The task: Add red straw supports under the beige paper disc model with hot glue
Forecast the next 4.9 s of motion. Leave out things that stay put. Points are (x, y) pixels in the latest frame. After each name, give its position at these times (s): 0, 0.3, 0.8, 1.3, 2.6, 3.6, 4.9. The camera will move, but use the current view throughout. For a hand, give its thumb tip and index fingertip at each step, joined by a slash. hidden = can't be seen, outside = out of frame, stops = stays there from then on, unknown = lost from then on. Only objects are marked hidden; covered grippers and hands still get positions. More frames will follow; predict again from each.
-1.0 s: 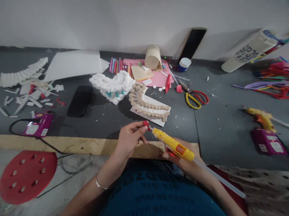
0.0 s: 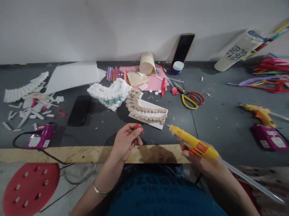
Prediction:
yellow hot glue gun: (193, 143) (194, 130) (186, 117) (180, 107) stops
short red straw piece: (140, 128) (140, 128) (142, 133) (151, 137) (143, 141) (129, 123) (131, 122)
left hand: (143, 128)/(140, 128) (144, 128)/(140, 128) (146, 133)/(142, 133) (149, 137)/(152, 137) (141, 143)/(143, 142) (131, 126)/(130, 125) (132, 125)/(130, 126)
right hand: (180, 152)/(182, 152) (182, 134)/(188, 137) unknown

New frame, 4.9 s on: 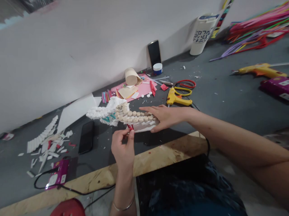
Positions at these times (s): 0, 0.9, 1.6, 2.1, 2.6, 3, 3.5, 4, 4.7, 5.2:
short red straw piece: (130, 128) (124, 147) (127, 129) (126, 129) (129, 132) (139, 138) (141, 138) (136, 125) stops
beige and white paper disc model: (125, 115) (133, 116) (126, 113) (128, 112) (126, 113) (126, 116) (125, 117) (127, 114) stops
left hand: (131, 131)/(131, 133) (127, 147)/(127, 148) (127, 131)/(126, 134) (127, 130)/(127, 134) (128, 134)/(128, 136) (138, 140)/(139, 141) (140, 139)/(141, 139) (136, 128)/(135, 130) stops
right hand: (152, 132)/(138, 108) (158, 132)/(147, 109) (156, 128)/(141, 107) (160, 127)/(143, 107) (160, 130)/(143, 107) (154, 132)/(141, 109) (154, 133)/(140, 110) (154, 131)/(141, 108) stops

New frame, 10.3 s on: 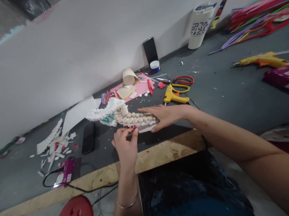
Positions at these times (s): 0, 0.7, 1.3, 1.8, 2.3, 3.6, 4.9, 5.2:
short red straw piece: (135, 127) (135, 127) (129, 134) (131, 136) (137, 138) (143, 130) (131, 140) (128, 140)
scissors with red and yellow handles: (175, 82) (175, 82) (175, 82) (172, 83) (190, 69) (169, 141) (168, 87) (179, 89)
beige and white paper disc model: (123, 116) (123, 116) (124, 121) (123, 123) stops
left hand: (136, 129)/(135, 130) (136, 129)/(136, 131) (128, 132)/(127, 134) (133, 137)/(132, 135) (138, 140)/(135, 138) (143, 130)/(141, 131) (134, 139)/(133, 135) (132, 140)/(128, 136)
right hand: (152, 133)/(137, 109) (152, 133)/(138, 109) (150, 131)/(138, 109) (179, 85)/(177, 83) (179, 96)/(179, 85) (160, 153)/(166, 138) (166, 101)/(163, 89) (151, 136)/(138, 115)

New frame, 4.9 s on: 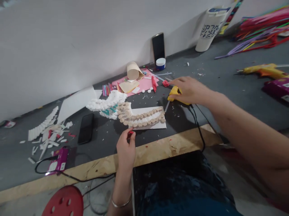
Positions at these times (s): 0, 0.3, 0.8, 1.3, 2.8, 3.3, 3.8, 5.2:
short red straw piece: (131, 133) (128, 133) (129, 131) (133, 124) (136, 124) (137, 125) (138, 126) (142, 141)
scissors with red and yellow handles: (174, 84) (185, 88) (185, 88) (185, 88) (185, 88) (185, 88) (185, 88) (202, 91)
beige and white paper disc model: (126, 116) (126, 116) (126, 111) (124, 110) (125, 110) (125, 111) (125, 112) (126, 115)
left hand: (134, 132)/(133, 129) (132, 133)/(128, 130) (132, 131)/(131, 130) (135, 126)/(134, 126) (136, 126)/(136, 126) (137, 126)/(137, 127) (139, 127)/(139, 129) (143, 143)/(140, 142)
right hand: (170, 98)/(167, 86) (150, 131)/(139, 110) (148, 125)/(141, 111) (147, 124)/(140, 110) (147, 125)/(140, 111) (146, 126)/(140, 111) (146, 127)/(139, 112) (192, 105)/(189, 93)

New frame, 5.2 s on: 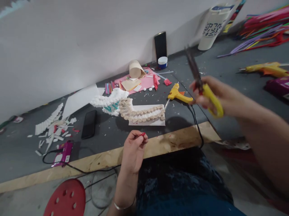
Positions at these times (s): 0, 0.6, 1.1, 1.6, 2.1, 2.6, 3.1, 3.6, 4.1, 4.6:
short red straw piece: (142, 135) (149, 133) (153, 129) (153, 130) (136, 134) (139, 131) (136, 124) stops
scissors with red and yellow handles: (201, 88) (174, 141) (176, 140) (189, 124) (192, 86) (195, 88) stops
left hand: (143, 136)/(141, 135) (150, 134)/(148, 134) (153, 131)/(149, 129) (155, 130)/(152, 130) (139, 135)/(139, 133) (139, 132)/(141, 132) (138, 125)/(138, 126) (137, 124)/(138, 127) (137, 124)/(137, 125) (137, 123)/(135, 123)
right hand: (191, 100)/(189, 89) (167, 158)/(170, 140) (168, 156)/(171, 139) (177, 129)/(183, 124) (191, 91)/(191, 84) (149, 125)/(141, 108) (147, 122)/(139, 110) (146, 123)/(139, 111) (146, 124)/(139, 110) (146, 121)/(139, 108)

